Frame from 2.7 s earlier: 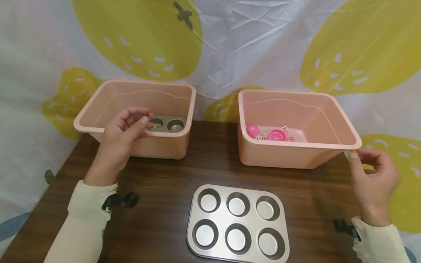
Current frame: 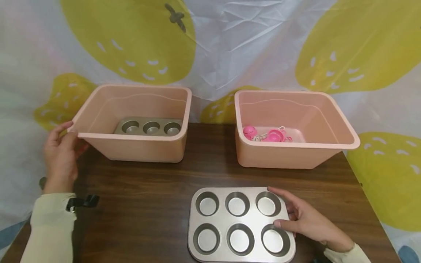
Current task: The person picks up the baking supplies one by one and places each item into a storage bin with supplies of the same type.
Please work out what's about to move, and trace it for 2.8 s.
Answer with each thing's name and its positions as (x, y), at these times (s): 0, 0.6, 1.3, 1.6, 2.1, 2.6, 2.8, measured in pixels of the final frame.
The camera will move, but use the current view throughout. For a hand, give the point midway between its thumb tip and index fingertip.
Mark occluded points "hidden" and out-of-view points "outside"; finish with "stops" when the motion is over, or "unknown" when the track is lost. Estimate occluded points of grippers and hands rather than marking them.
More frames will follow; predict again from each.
silver six-cup muffin tin: (240, 223) (244, 220) (243, 221) (242, 219) (241, 214) (236, 208) (230, 203)
right hand: (270, 202) (273, 198) (273, 199) (273, 198) (276, 190) (277, 182) (274, 176)

